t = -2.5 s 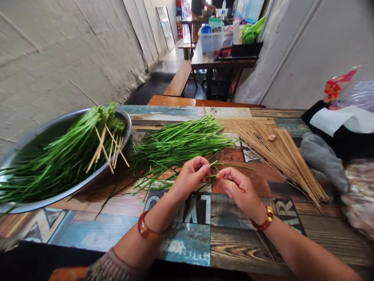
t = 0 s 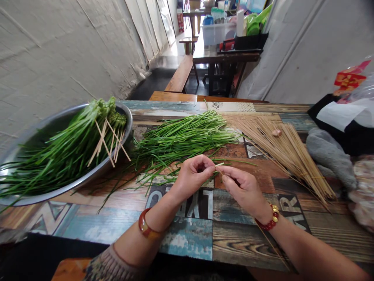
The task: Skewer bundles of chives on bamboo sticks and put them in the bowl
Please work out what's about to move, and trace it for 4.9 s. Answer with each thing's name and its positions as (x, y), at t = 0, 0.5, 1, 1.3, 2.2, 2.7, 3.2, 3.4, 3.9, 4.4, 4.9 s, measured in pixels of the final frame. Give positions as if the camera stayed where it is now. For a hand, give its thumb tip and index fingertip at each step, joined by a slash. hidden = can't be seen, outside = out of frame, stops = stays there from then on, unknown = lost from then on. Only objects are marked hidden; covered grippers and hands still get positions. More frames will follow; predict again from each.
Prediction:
small bunch of chives: (203, 176) (202, 176) (203, 176) (204, 174) (204, 174) (205, 176) (204, 174) (205, 175) (206, 176) (207, 172) (209, 162)
left hand: (217, 168)/(214, 171) (217, 167)/(214, 171) (219, 169)/(216, 173) (219, 168)/(214, 171) (219, 168)/(214, 171) (219, 169)/(215, 172) (218, 169)/(214, 172) (218, 170)/(215, 173) (222, 173)/(217, 175) (218, 173)/(219, 166) (190, 170)/(196, 165)
right hand: (223, 177)/(213, 170) (223, 177)/(214, 172) (223, 177)/(216, 174) (224, 178)/(214, 171) (224, 178)/(215, 172) (224, 178)/(214, 172) (223, 178)/(214, 171) (222, 177)/(216, 175) (221, 176)/(220, 177) (224, 172)/(222, 166) (231, 164)/(227, 160)

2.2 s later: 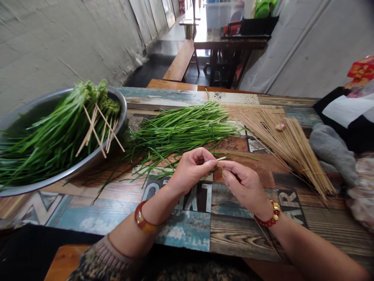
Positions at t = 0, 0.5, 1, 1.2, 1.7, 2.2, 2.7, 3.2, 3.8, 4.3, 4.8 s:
bamboo skewer: (253, 216) (253, 216) (252, 216) (252, 217) (251, 216) (254, 212) (260, 211) (255, 212) (258, 218) (261, 214) (252, 205)
small bunch of chives: (203, 168) (204, 169) (203, 168) (204, 169) (205, 170) (206, 166) (209, 155) (199, 171) (205, 173) (210, 170) (207, 169)
left hand: (220, 162)/(214, 165) (220, 163)/(215, 166) (218, 163)/(214, 166) (219, 164)/(215, 167) (223, 167)/(217, 169) (217, 167)/(219, 160) (189, 163)/(195, 158) (203, 163)/(204, 164) (220, 158)/(213, 155) (226, 157)/(220, 156) (221, 160)/(220, 162)
right hand: (224, 172)/(214, 165) (224, 172)/(214, 165) (223, 172)/(214, 165) (222, 171)/(216, 169) (221, 170)/(220, 171) (225, 166)/(222, 159) (233, 158)/(228, 154) (219, 174)/(215, 170) (224, 169)/(220, 165) (229, 164)/(222, 159) (226, 167)/(219, 162)

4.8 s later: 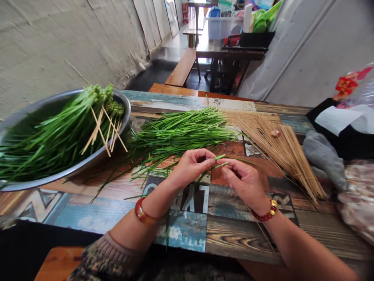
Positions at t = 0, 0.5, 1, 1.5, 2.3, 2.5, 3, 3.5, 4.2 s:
bamboo skewer: (247, 206) (249, 209) (253, 212) (252, 211) (249, 208) (248, 210) (251, 213) (249, 210) (248, 210)
small bunch of chives: (205, 171) (207, 172) (207, 172) (207, 172) (206, 175) (206, 176) (208, 171) (208, 172) (201, 180)
left hand: (219, 162)/(218, 164) (219, 162)/(219, 163) (219, 163)/(219, 164) (220, 164)/(218, 166) (223, 167)/(217, 172) (222, 168)/(217, 172) (224, 169)/(219, 173) (224, 170)/(217, 179) (197, 165)/(198, 167)
right hand: (223, 169)/(217, 164) (223, 169)/(217, 163) (224, 170)/(217, 164) (223, 169)/(224, 160) (223, 171)/(224, 153) (223, 171)/(224, 152) (219, 168)/(220, 153) (219, 170)/(219, 168) (217, 177)/(217, 174)

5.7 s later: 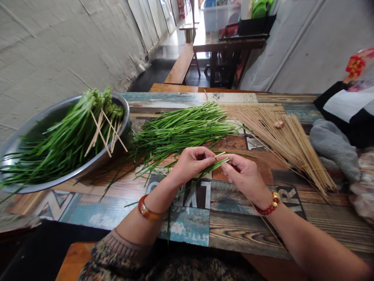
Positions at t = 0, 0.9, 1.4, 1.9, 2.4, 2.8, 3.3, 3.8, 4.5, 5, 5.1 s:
bamboo skewer: (251, 205) (254, 196) (250, 207) (249, 211) (250, 199) (249, 199) (247, 207) (254, 201) (252, 203) (248, 214) (248, 213)
small bunch of chives: (206, 171) (214, 162) (207, 168) (206, 171) (199, 164) (199, 164) (205, 173) (207, 174) (204, 176) (195, 194) (196, 190)
left hand: (220, 160)/(217, 161) (219, 158)/(216, 158) (219, 159)/(216, 164) (221, 163)/(217, 169) (218, 157)/(212, 167) (216, 155)/(210, 165) (220, 167)/(221, 174) (202, 155)/(206, 153) (204, 149)/(200, 152) (201, 155)/(204, 155) (201, 152)/(205, 153)
right hand: (222, 164)/(216, 163) (221, 159)/(219, 146) (221, 164)/(219, 155) (219, 165)/(220, 159) (221, 162)/(219, 158) (220, 164)/(220, 171) (219, 161)/(220, 161) (221, 164)/(222, 165) (220, 164)/(221, 164) (215, 187)/(207, 187) (215, 184)/(207, 185)

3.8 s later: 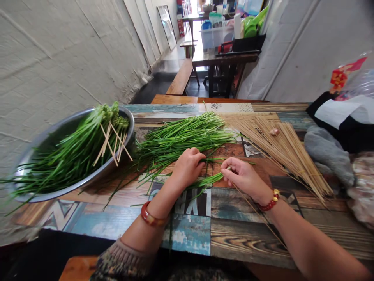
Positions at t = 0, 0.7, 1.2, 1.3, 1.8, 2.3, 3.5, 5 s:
bamboo skewer: (254, 208) (252, 209) (248, 220) (248, 219) (249, 217) (250, 217) (247, 209) (250, 209)
small bunch of chives: (207, 181) (205, 183) (196, 201) (197, 197) (201, 195) (201, 194) (206, 180) (208, 178)
left hand: (203, 162)/(206, 161) (204, 157)/(200, 160) (202, 163)/(204, 162) (201, 160)/(205, 161) (199, 156)/(203, 152) (196, 156)/(199, 156) (212, 161)/(213, 163) (214, 164)/(217, 166)
right hand: (221, 172)/(222, 172) (220, 171)/(221, 171) (215, 193)/(207, 194) (215, 191)/(208, 192) (216, 187)/(208, 188) (216, 186)/(209, 187) (222, 171)/(216, 166) (222, 171)/(215, 166)

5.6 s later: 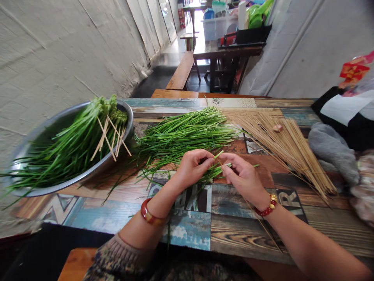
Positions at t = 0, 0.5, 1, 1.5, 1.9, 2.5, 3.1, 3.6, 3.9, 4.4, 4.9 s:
bamboo skewer: (249, 206) (250, 205) (250, 207) (249, 208) (245, 210) (253, 207) (257, 212) (259, 212) (256, 208) (252, 207) (252, 208)
left hand: (214, 159)/(215, 164) (214, 160)/(215, 165) (215, 162)/(216, 166) (217, 163)/(216, 167) (216, 162)/(217, 164) (184, 146)/(185, 147) (206, 147)/(204, 149) (216, 155)/(215, 151) (216, 157)/(215, 159) (216, 159)/(218, 161) (217, 159)/(219, 162)
right hand: (222, 167)/(218, 157) (223, 167)/(219, 152) (222, 167)/(222, 157) (222, 166)/(222, 158) (220, 165)/(220, 160) (221, 168)/(219, 165) (221, 169)/(218, 166) (225, 164)/(222, 162) (224, 166)/(221, 163) (224, 166)/(219, 161) (224, 166)/(218, 162)

